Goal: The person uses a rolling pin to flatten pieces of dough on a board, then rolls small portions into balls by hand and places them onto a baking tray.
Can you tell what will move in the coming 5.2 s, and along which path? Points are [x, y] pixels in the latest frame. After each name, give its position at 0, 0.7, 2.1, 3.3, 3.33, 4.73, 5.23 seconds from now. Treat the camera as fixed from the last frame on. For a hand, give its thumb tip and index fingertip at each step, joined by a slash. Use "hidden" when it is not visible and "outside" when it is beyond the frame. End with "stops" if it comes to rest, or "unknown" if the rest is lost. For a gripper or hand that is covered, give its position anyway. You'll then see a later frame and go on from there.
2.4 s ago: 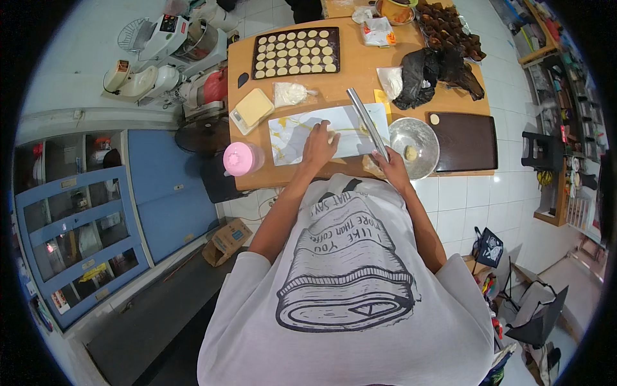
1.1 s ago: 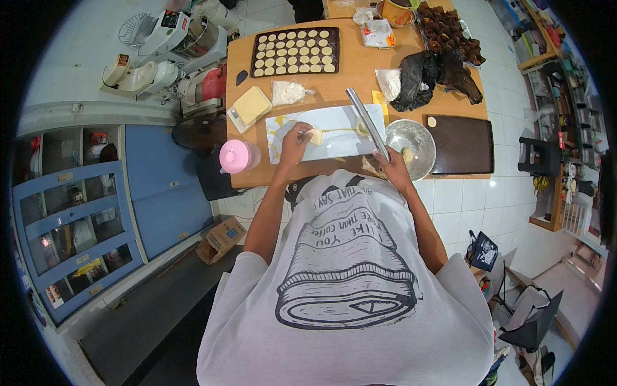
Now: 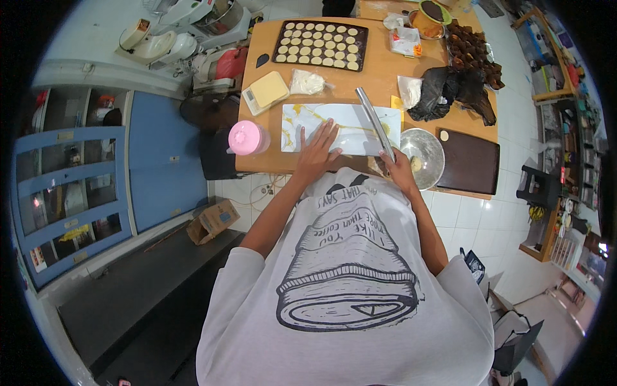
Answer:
metal rolling pin: [376, 124] [382, 126] [348, 135] [353, 136] [352, 136] [343, 136] [339, 141]
flattened piece of dough: hidden [338, 141] hidden [349, 127] stops
left hand: [340, 150]/[336, 126] [336, 138]/[336, 129] [345, 108]/[339, 95] [357, 100]/[349, 89] [358, 100]/[349, 89] [331, 113]/[332, 96] [322, 124]/[323, 108]
right hand: [380, 153]/[383, 160] [384, 155]/[384, 157] [365, 159]/[382, 166] [371, 163]/[376, 168] [371, 162]/[375, 168] [365, 155]/[371, 166] [364, 170]/[370, 164]

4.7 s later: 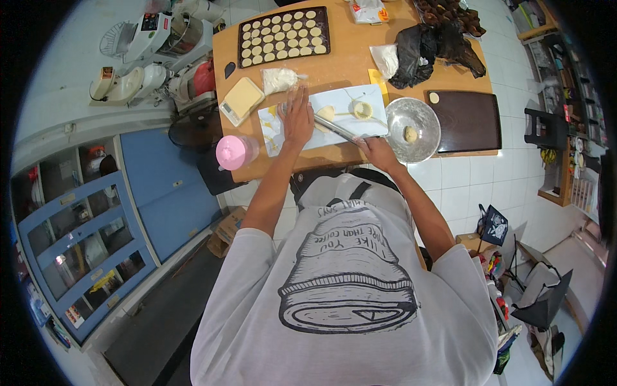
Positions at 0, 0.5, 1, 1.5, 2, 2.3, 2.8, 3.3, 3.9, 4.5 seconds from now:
metal rolling pin: [328, 125] [325, 132] [322, 134] [322, 131] [327, 133] [331, 134] [317, 129] [326, 132] [337, 128] [293, 128]
left hand: [310, 105]/[306, 88] [303, 119]/[300, 102] [303, 120]/[303, 104] [328, 95]/[331, 83] [347, 99]/[352, 82] [360, 101]/[364, 83] [327, 90]/[331, 78] [357, 96]/[361, 79] [354, 75]/[361, 72] [295, 112]/[299, 109]
right hand: [355, 140]/[364, 148] [358, 154]/[363, 146] [346, 158]/[357, 159] [321, 160]/[326, 164] [320, 161]/[327, 168] [319, 161]/[319, 173] [318, 165]/[329, 163] [315, 164]/[318, 166] [330, 159]/[328, 174] [314, 151]/[322, 153]

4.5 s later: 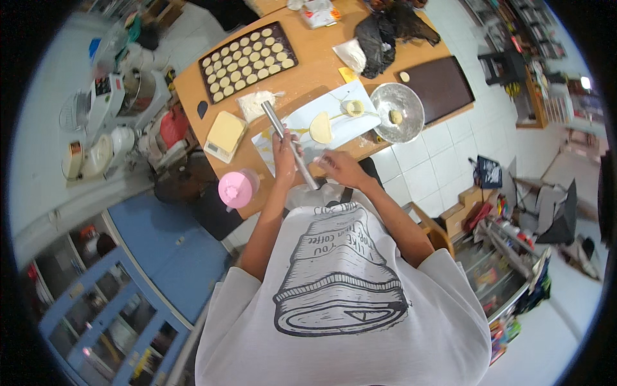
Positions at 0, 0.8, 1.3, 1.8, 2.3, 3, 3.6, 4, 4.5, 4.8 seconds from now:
metal rolling pin: [290, 146] [276, 119] [283, 128] stops
flattened piece of dough: [321, 127] [321, 127] [321, 127] [319, 132] [316, 141] [302, 142] [317, 145] [324, 141] [321, 142] [316, 134]
left hand: [288, 130]/[288, 126] [289, 136]/[270, 123] [297, 138]/[275, 129] [313, 130]/[307, 124] [297, 135]/[318, 127] [295, 146]/[300, 138] [306, 141]/[314, 135] [321, 141]/[325, 136] [321, 147]/[321, 140] [293, 144]/[314, 143]
right hand: [319, 161]/[325, 161] [338, 111]/[336, 100] [329, 115]/[320, 108] [326, 117]/[317, 108] [331, 146]/[319, 137] [344, 153]/[328, 135] [339, 157]/[328, 144] [331, 132]/[321, 126] [322, 133]/[310, 129] [318, 131]/[306, 117]

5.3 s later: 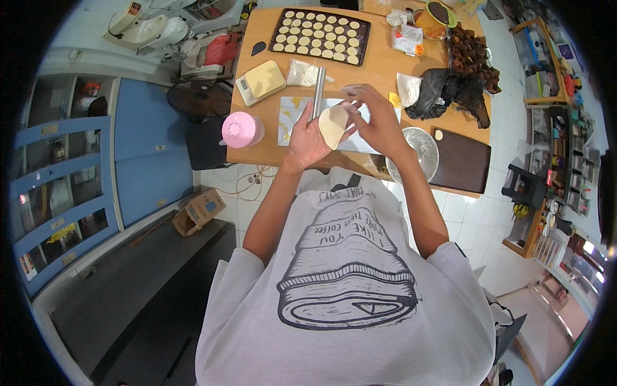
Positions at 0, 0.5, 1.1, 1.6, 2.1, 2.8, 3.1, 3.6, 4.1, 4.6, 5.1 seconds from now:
flattened piece of dough: [333, 125] [310, 121] [322, 121] [322, 128] [325, 132] [303, 110] [301, 112] [317, 124] [322, 128] [320, 130] [322, 125]
left hand: [308, 100]/[348, 102] [287, 104]/[321, 99] [317, 104]/[341, 108] [322, 110]/[345, 116] [329, 112]/[350, 124] [297, 95]/[320, 97] [292, 96]/[316, 97] [317, 104]/[340, 113] [323, 109]/[342, 121] stops
right hand: [350, 110]/[348, 95] [348, 162]/[352, 138] [318, 153]/[325, 129] [321, 148]/[329, 127] [323, 152]/[333, 128] [344, 149]/[359, 132] [335, 142]/[349, 122] [314, 141]/[322, 117] [319, 155]/[323, 136] [316, 152]/[322, 132] [320, 155]/[324, 133]

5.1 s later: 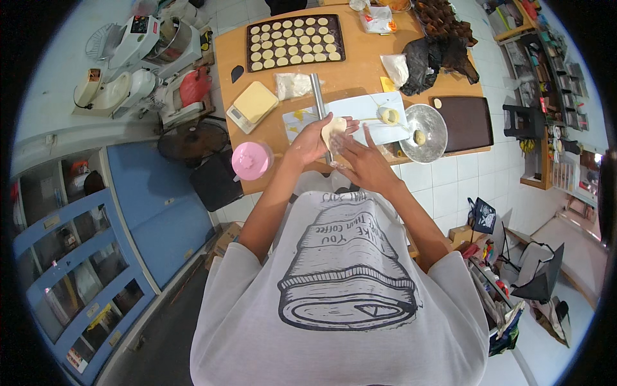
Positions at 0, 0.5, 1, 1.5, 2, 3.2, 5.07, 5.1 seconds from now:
flattened piece of dough: [334, 131] [331, 125] [347, 127] [350, 129] stops
small round dough cutter: [390, 117] [390, 117] [390, 117] [378, 108] [378, 121] [354, 126] stops
left hand: [330, 112]/[349, 120] [326, 110]/[341, 109] [332, 111]/[345, 111] [349, 134]/[339, 128] [345, 143]/[335, 135] [345, 131]/[322, 114] stops
right hand: [342, 161]/[339, 138] [345, 163]/[338, 140] [360, 136]/[355, 126] [368, 108]/[368, 98] [378, 131]/[379, 109] [367, 121]/[367, 98] [360, 124]/[359, 95] [359, 124]/[360, 94]

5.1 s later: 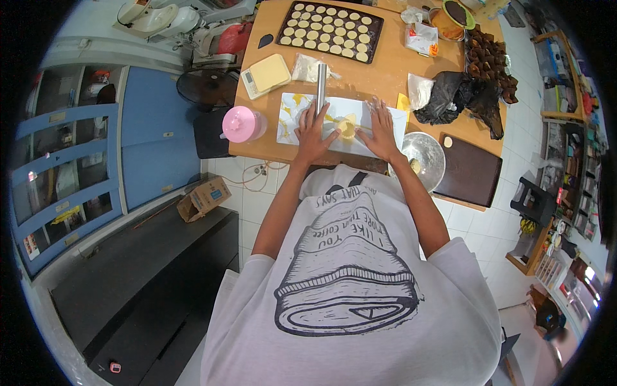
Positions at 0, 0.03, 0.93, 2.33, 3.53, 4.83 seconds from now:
left hand: [340, 133]/[327, 105] [339, 134]/[327, 105] [339, 133]/[323, 98] [344, 122]/[324, 97] [341, 120]/[327, 97] [347, 138]/[326, 98]

